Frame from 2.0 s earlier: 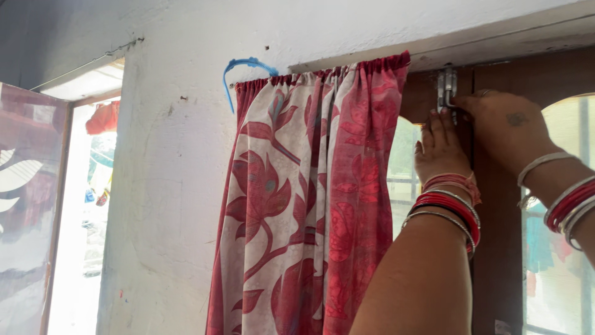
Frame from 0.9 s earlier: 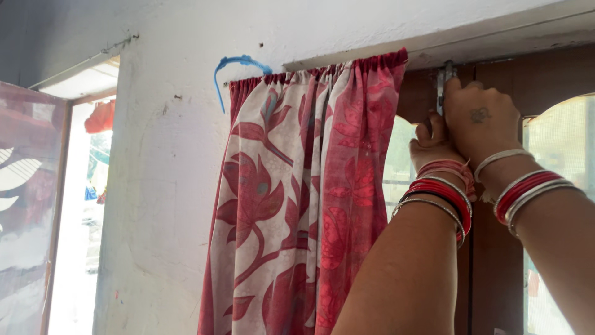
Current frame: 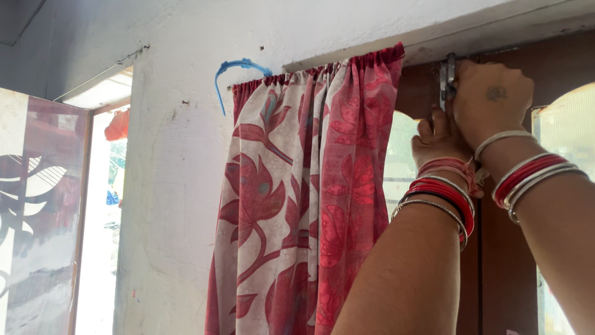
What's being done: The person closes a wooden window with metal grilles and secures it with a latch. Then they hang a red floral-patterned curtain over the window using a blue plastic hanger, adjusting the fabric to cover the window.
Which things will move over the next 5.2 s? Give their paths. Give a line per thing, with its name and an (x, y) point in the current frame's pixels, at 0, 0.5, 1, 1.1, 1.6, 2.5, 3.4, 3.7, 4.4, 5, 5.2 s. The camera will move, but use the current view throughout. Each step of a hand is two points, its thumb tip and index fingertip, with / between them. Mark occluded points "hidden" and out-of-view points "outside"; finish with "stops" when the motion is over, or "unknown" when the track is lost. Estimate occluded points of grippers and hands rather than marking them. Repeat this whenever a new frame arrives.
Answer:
metal sliding window latch: (448, 81) (449, 83) (450, 81) (451, 79) (453, 80) (454, 96) stops
left hand: (477, 166)/(448, 104) (478, 176)/(449, 101) (481, 188)/(450, 97) (483, 191)/(453, 97) (485, 189)/(451, 93) (480, 163)/(455, 91) (477, 230)/(459, 171) (470, 237)/(456, 171) (457, 240)/(464, 175) (461, 231)/(459, 173) (458, 213)/(461, 163)
right hand: (459, 88)/(465, 84) (458, 82)/(466, 80) (458, 80)/(469, 79) (459, 81)/(473, 78) (461, 83)/(482, 84) (477, 109)/(487, 102) (468, 195)/(483, 138) (467, 203)/(477, 144) (488, 217)/(489, 155) (485, 223)/(485, 154) (479, 225)/(481, 156)

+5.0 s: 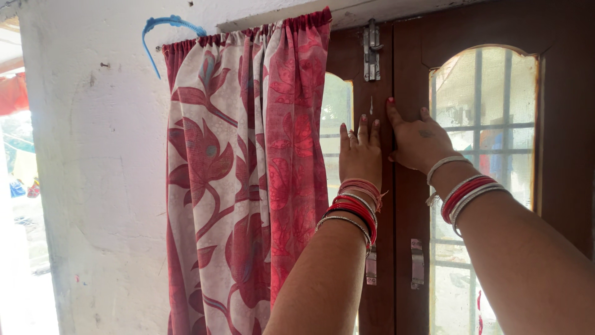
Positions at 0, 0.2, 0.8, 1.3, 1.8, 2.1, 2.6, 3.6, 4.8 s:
red floral curtain: (244, 179) (244, 179) (244, 179) (244, 179) (244, 179) (244, 179) (243, 196) (249, 206) (239, 187)
left hand: (376, 166)/(373, 119) (374, 151)/(374, 109) (373, 169)/(380, 130) (369, 154)/(366, 114) (322, 150)/(319, 117) (322, 156)/(313, 113) (337, 156)/(317, 118) (356, 149)/(356, 104) (294, 120)/(274, 100)
right hand: (392, 156)/(391, 101) (388, 158)/(388, 103) (393, 173)/(389, 119) (372, 164)/(365, 112) (335, 130)/(315, 97) (314, 117)/(310, 97) (314, 125)/(307, 110) (325, 90)/(342, 70) (309, 85)/(316, 79)

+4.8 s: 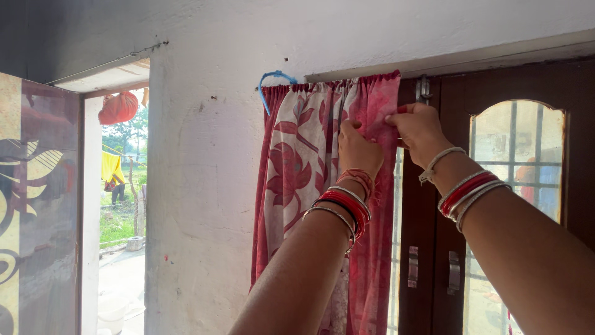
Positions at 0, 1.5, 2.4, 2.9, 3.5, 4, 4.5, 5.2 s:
red floral curtain: (318, 191) (343, 198) (353, 208) (349, 210) (343, 209) (351, 207) (359, 212) (395, 213)
left hand: (370, 142)/(356, 126) (438, 143)/(407, 119) (461, 149)/(460, 143) (452, 141)/(449, 139) (438, 143)/(441, 131) (450, 145)/(444, 135) (474, 143)/(474, 135) (539, 144)/(537, 136)
right hand: (387, 117)/(391, 113) (441, 122)/(441, 114) (456, 122)/(460, 114) (462, 120)/(474, 121) (449, 124)/(442, 121) (456, 129)/(457, 125) (487, 123)/(483, 117) (572, 119)/(567, 110)

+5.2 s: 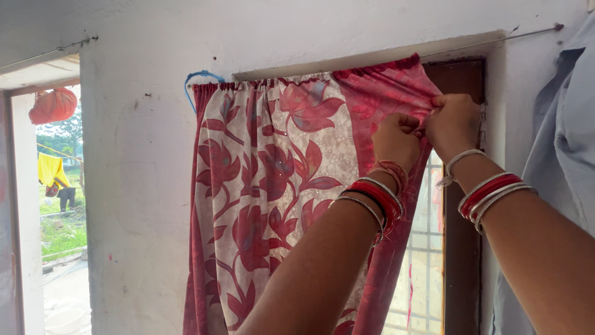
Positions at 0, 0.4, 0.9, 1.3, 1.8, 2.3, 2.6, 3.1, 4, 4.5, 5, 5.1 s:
red floral curtain: (302, 197) (306, 199) (308, 202) (306, 204) (315, 203) (324, 201) (330, 203) (316, 208) (331, 195) (347, 194) (358, 185) (359, 185)
left hand: (416, 130)/(415, 123) (406, 125)/(387, 123) (395, 139)/(395, 134) (389, 145)/(387, 141) (408, 141)/(408, 136) (428, 130)/(425, 124) (438, 124)/(436, 116) (419, 136)/(408, 124) (444, 118)/(447, 107) (476, 135)/(478, 111) (506, 136)/(511, 114) (502, 139)/(507, 116)
right hand: (436, 109)/(434, 101) (413, 120)/(418, 108) (395, 122)/(409, 114) (392, 123)/(392, 113) (413, 118)/(414, 116) (436, 105)/(438, 102) (451, 98)/(453, 96) (419, 113)/(411, 110) (442, 79)/(444, 65) (493, 85)/(506, 70) (525, 85)/(541, 68) (525, 84)/(541, 69)

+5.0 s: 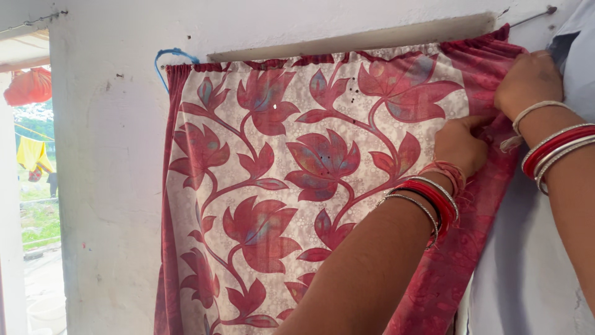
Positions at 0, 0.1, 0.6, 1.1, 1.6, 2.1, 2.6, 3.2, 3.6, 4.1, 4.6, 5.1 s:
red floral curtain: (330, 184) (331, 184) (323, 189) (324, 189) (318, 192) (310, 202) (281, 223) stops
left hand: (486, 138)/(491, 115) (482, 141)/(488, 117) (465, 156)/(467, 142) (460, 163)/(466, 154) (426, 157)/(434, 149) (392, 159)/(396, 151) (362, 166)/(359, 163) (278, 186)/(290, 197) (254, 240)/(274, 237) (239, 315)/(256, 302) outside outside
right hand: (509, 87)/(524, 70) (508, 86)/(524, 71) (495, 102)/(499, 95) (505, 121)/(512, 107) (474, 134)/(482, 115) (435, 158)/(445, 145) (387, 191)/(399, 173) (348, 205)/(355, 207) (332, 249)/(340, 251) (316, 329)/(328, 334) outside outside

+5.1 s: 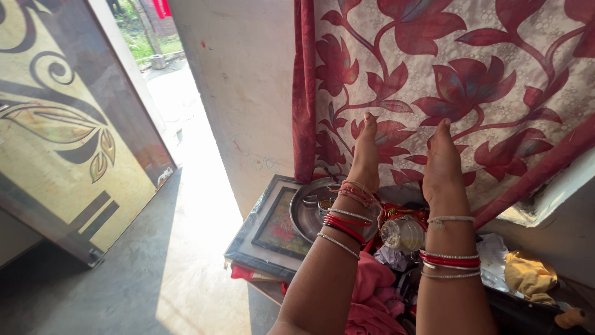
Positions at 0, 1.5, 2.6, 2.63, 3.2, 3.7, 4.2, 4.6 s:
red floral curtain: (432, 98) (432, 98) (452, 121) (451, 121) (457, 111) (456, 107) (447, 111) (450, 119)
left hand: (366, 116)/(373, 122) (365, 160)/(383, 160) (472, 170)/(490, 179) (475, 171)/(492, 180) (501, 157)/(515, 170) (496, 156)/(511, 167) (509, 158)/(521, 167) (518, 168)/(537, 179)
right hand: (447, 118)/(441, 125) (402, 166)/(397, 168) (511, 183)/(497, 183) (515, 183)/(500, 183) (530, 169)/(512, 170) (524, 166)/(505, 167) (534, 171)/(537, 176) (536, 176)/(568, 177)

